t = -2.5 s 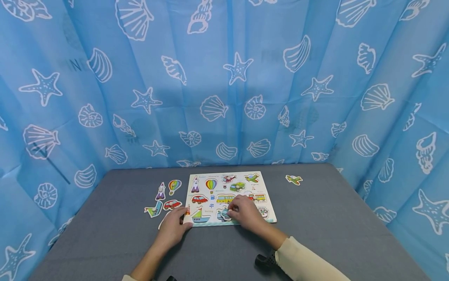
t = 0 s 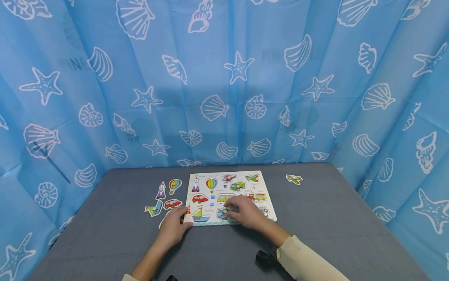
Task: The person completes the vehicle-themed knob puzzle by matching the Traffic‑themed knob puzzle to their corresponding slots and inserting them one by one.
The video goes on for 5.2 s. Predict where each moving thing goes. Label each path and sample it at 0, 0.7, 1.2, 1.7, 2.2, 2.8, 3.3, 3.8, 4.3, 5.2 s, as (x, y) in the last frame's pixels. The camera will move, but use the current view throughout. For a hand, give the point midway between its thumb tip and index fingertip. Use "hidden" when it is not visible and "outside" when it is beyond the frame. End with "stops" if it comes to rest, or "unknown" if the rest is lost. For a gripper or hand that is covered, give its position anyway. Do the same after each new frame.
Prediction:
green airplane puzzle piece: (295, 180) (295, 180) (295, 180) (290, 178) (293, 179) (288, 179) (279, 176) (267, 172) (256, 176) (253, 177)
right hand: (229, 211) (253, 194) (274, 183) (292, 178) (298, 179) (294, 179) (286, 175) (273, 172) (263, 175) (256, 177)

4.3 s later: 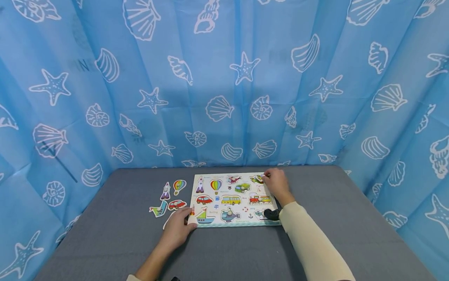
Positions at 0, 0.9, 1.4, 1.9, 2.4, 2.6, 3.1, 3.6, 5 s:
left hand: (200, 217) (199, 217) (199, 217) (199, 217) (199, 217) (199, 217) (199, 217) (199, 217) (182, 184)
right hand: (268, 177) (261, 178) (262, 177) (270, 178) (274, 189) (275, 193) (276, 197) stops

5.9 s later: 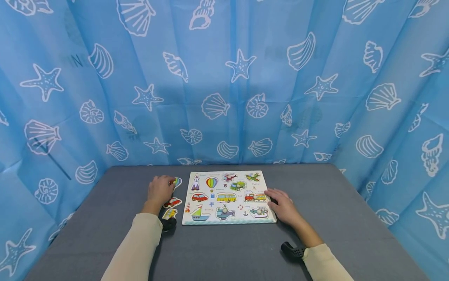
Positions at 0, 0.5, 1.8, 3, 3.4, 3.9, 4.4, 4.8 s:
rainbow hot-air balloon puzzle piece: (176, 183) (176, 183) (177, 181) (204, 180) (209, 181) (211, 182) stops
left hand: (179, 182) (178, 182) (180, 181) (208, 181) (212, 181) stops

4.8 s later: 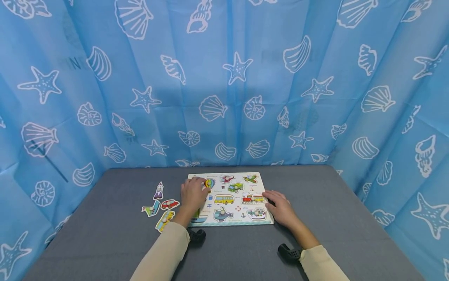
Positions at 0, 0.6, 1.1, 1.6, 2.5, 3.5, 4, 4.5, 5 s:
red car puzzle piece: (170, 205) (170, 205) hidden hidden (172, 203) (178, 197) (188, 193) (197, 198) (197, 198)
left hand: (212, 184) (208, 191) (198, 195) (185, 196) (175, 204) (182, 196) (193, 193) (200, 197) (201, 199)

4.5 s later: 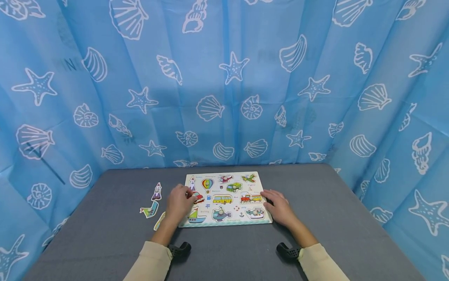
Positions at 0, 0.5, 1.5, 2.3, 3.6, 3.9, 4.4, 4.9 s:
white and purple rocket puzzle piece: (156, 192) (156, 192) (156, 192) hidden (158, 191) (157, 191) (158, 190) (167, 186)
left hand: (199, 197) (200, 199) (199, 199) (176, 192) (163, 190) (162, 191) (163, 190) (172, 185)

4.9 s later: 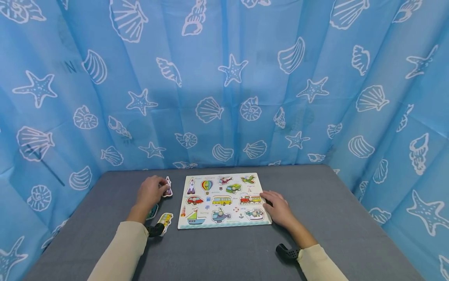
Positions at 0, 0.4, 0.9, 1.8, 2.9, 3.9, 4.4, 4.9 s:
white and purple rocket puzzle piece: (167, 187) (177, 185) (184, 182) (191, 181) (191, 184) stops
left hand: (172, 186) (181, 184) (189, 183) (196, 182) (197, 185) (189, 189) (182, 196) (177, 209)

